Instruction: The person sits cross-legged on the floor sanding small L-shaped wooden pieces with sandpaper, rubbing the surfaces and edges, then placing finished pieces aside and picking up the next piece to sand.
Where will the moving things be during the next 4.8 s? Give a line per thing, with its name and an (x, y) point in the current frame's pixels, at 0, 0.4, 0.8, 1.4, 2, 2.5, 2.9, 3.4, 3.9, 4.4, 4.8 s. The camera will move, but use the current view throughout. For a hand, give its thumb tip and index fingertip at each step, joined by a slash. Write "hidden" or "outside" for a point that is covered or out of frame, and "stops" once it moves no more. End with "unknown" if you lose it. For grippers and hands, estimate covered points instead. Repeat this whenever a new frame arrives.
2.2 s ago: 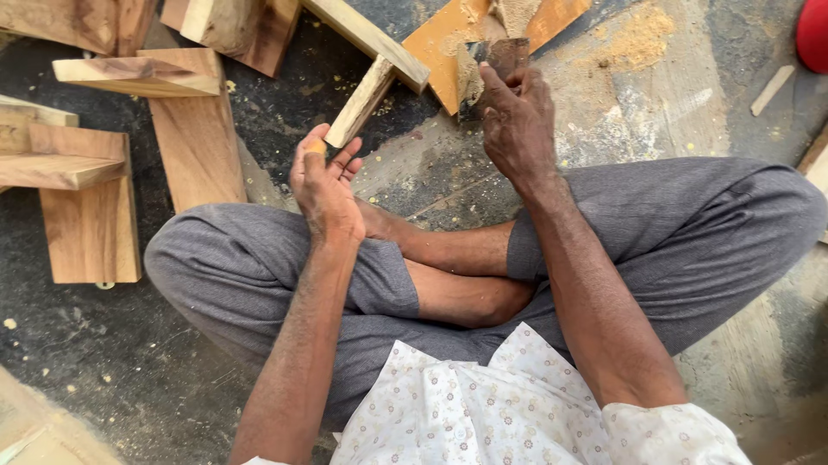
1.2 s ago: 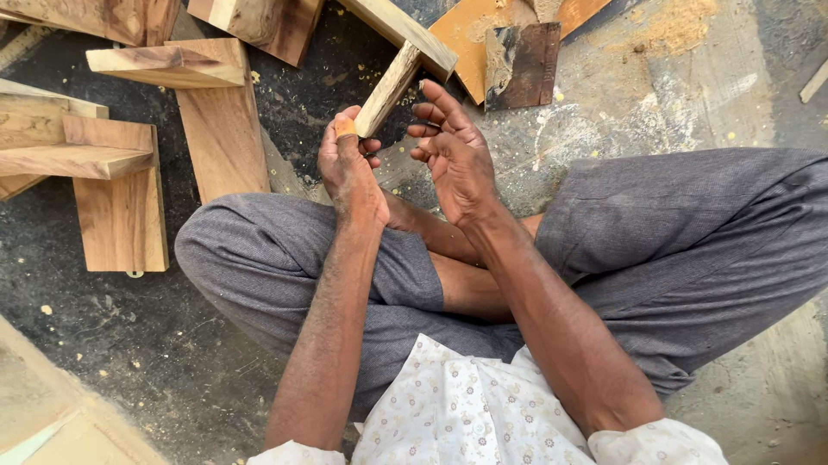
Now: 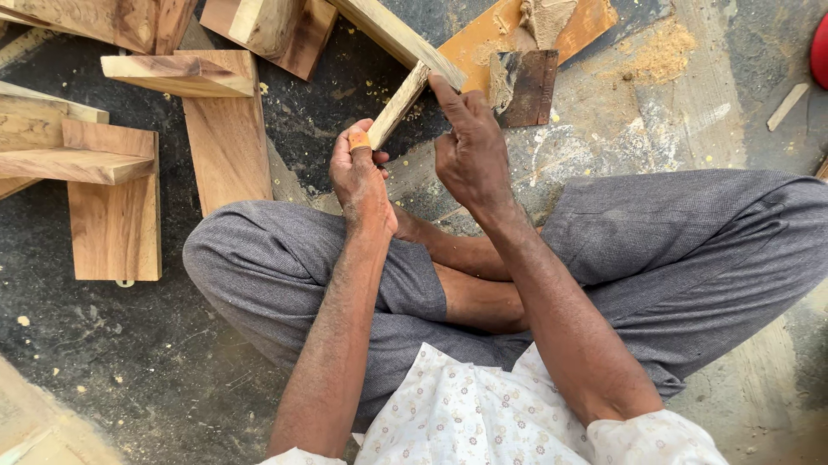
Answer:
left hand: (356, 131)/(373, 121) (358, 131)/(373, 120) (358, 129)/(373, 117) (356, 129)/(373, 118) (354, 130)/(371, 118) (353, 131)/(370, 118) (353, 132)/(369, 118) (351, 130)/(370, 117) (353, 130)/(369, 117) (313, 136)/(362, 121) (290, 145)/(343, 120)
right hand: (452, 135)/(437, 72) (460, 123)/(436, 74) (466, 92)/(434, 56) (442, 121)/(410, 78) (417, 144)/(424, 93) (415, 151)/(419, 105) (410, 145)/(426, 88) (414, 151)/(432, 79) (422, 158)/(430, 90) (439, 135)/(419, 66) (402, 160)/(369, 107)

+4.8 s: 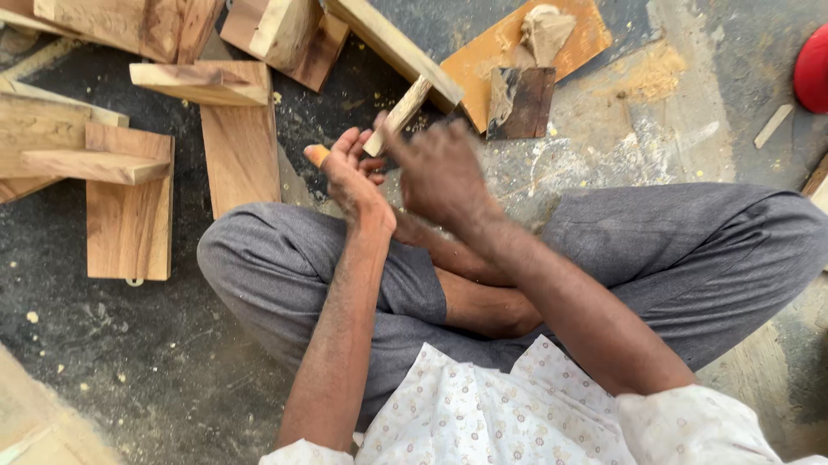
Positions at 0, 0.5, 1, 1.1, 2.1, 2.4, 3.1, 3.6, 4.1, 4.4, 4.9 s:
pale yellowish L-shaped wooden shelf: (404, 65) (392, 49) (449, 58) (464, 72) (282, 64) (200, 77) (205, 90) (55, 150) outside outside outside
dark flat rectangular scraper sheet: (520, 102) (520, 102) hidden hidden (544, 112) (537, 98) (524, 76) stops
left hand: (308, 151)/(356, 130) (241, 166)/(284, 130) (318, 103)/(322, 83) (361, 113)/(346, 69) (203, 115)/(239, 109) (56, 173)/(116, 142) (74, 213)/(123, 168) outside outside outside outside
right hand: (411, 166)/(383, 117) (388, 76)/(403, 20) (470, 72)/(464, 48) (502, 100)/(486, 69) (630, 122)/(610, 101) (604, 111)/(590, 93) (423, 211)/(394, 182) (469, 150)/(447, 125) (353, 182)/(297, 168) (343, 161)/(285, 145) (340, 174)/(283, 146)

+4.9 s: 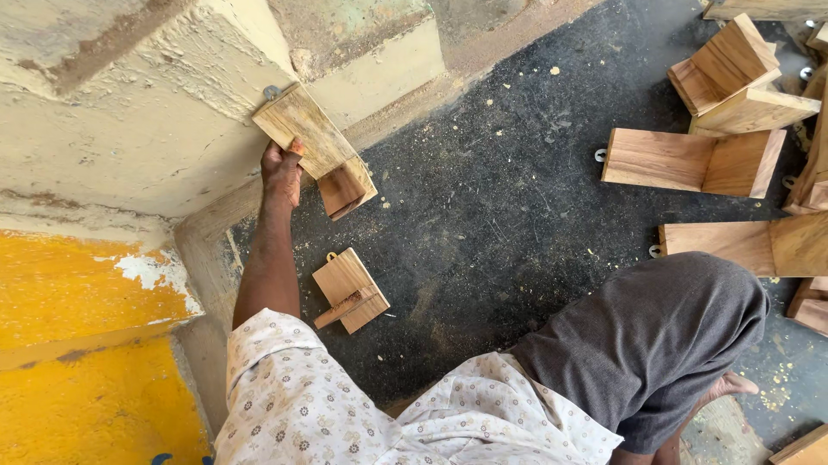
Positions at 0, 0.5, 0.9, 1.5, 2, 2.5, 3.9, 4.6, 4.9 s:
pinkish-brown L-shaped wooden shelf: (753, 248) (753, 248) (753, 248) (741, 266) outside outside (772, 431) stops
left hand: (305, 130)/(299, 120) (266, 144)/(255, 141) (516, 183)/(515, 158) (684, 297)/(750, 258) (793, 255)/(799, 255) (805, 425)/outside (768, 368)/(762, 361) stops
right hand: (753, 395)/(719, 324) (789, 411)/(757, 362) outside outside outside outside outside outside outside

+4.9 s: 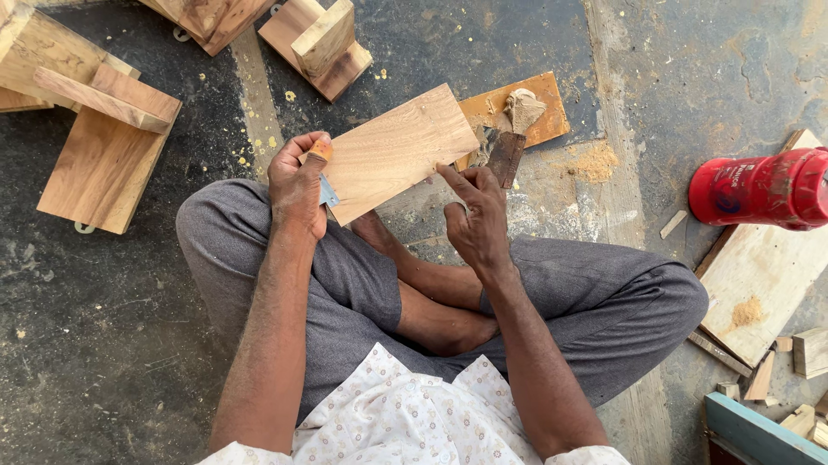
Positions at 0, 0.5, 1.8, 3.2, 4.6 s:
pinkish-brown L-shaped wooden shelf: (393, 152) (395, 155) (377, 134) stops
left hand: (325, 140)/(324, 137) (324, 144)/(323, 143) (301, 153)/(303, 141) stops
right hand: (453, 207)/(436, 167) (449, 214)/(434, 170) (456, 201)/(462, 162) (408, 187)/(412, 140) (483, 166)/(491, 158)

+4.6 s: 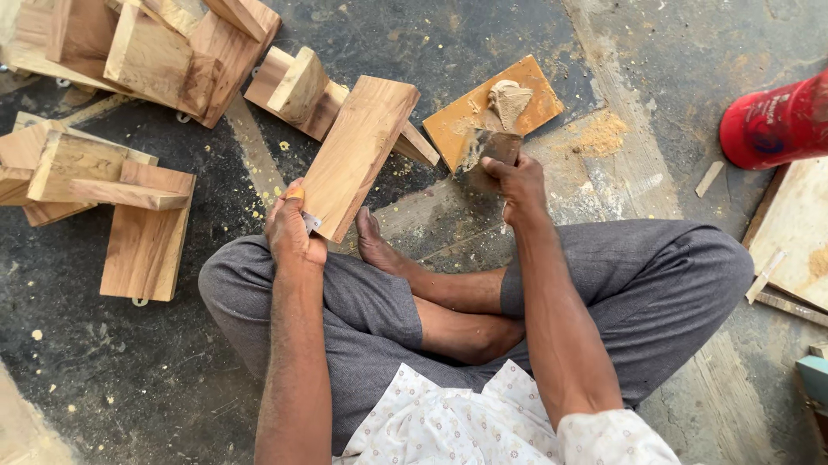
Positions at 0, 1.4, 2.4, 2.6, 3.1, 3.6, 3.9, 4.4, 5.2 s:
pinkish-brown L-shaped wooden shelf: (360, 156) (358, 154) (359, 153) (368, 155) (383, 167) (385, 166) (384, 167) (385, 165) (414, 159)
dark flat rectangular scraper sheet: (489, 158) (402, 161) (373, 217) (445, 172) (432, 154) (513, 169) (456, 136) (430, 133) (521, 195)
left hand: (298, 190)/(300, 176) (297, 185)/(300, 175) (301, 188)/(304, 176) (302, 182)/(308, 175) (320, 187)/(326, 181) (320, 186)/(326, 179) (319, 186)/(325, 180) (320, 186)/(326, 181) (344, 198)/(356, 184)
right hand: (480, 160)/(488, 150) (414, 182)/(396, 162) (379, 223)/(363, 203) (445, 179)/(438, 154) (446, 167)/(431, 158) (511, 170)/(505, 160) (466, 144)/(449, 123) (445, 147)/(417, 135) (515, 195)/(513, 173)

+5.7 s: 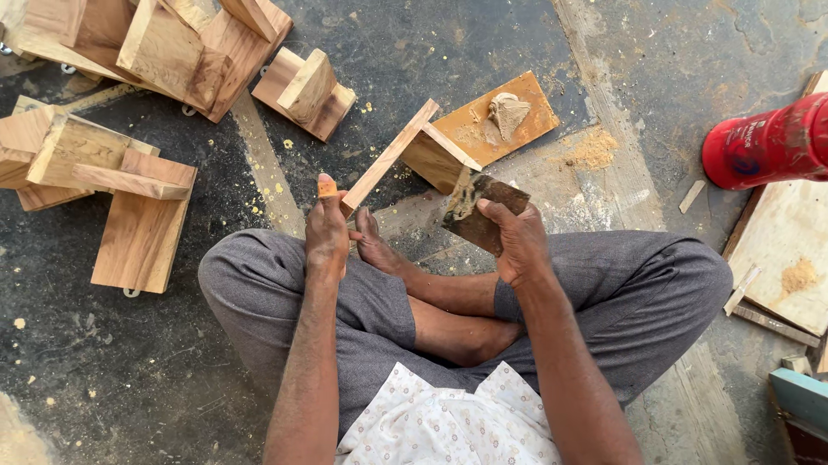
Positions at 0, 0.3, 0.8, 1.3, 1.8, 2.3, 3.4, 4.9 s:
pinkish-brown L-shaped wooden shelf: (404, 155) (404, 154) (402, 149) (408, 154) (387, 151) (381, 154) (368, 107) (423, 114)
dark flat rectangular scraper sheet: (484, 211) (442, 172) (407, 179) (427, 171) (482, 200) (504, 194) (438, 132) (498, 138)
left hand: (322, 183)/(346, 195) (384, 202)/(352, 179) (385, 199)/(357, 174) (387, 202)/(363, 174) (323, 171)/(327, 178) (307, 169)/(329, 176) (334, 70)/(341, 32) (402, 60)/(415, 39)
right hand: (483, 204)/(485, 191) (435, 176)/(433, 163) (407, 187)/(407, 167) (419, 175)/(416, 158) (484, 201)/(484, 188) (510, 193)/(516, 175) (443, 156)/(423, 136) (507, 143)/(498, 136)

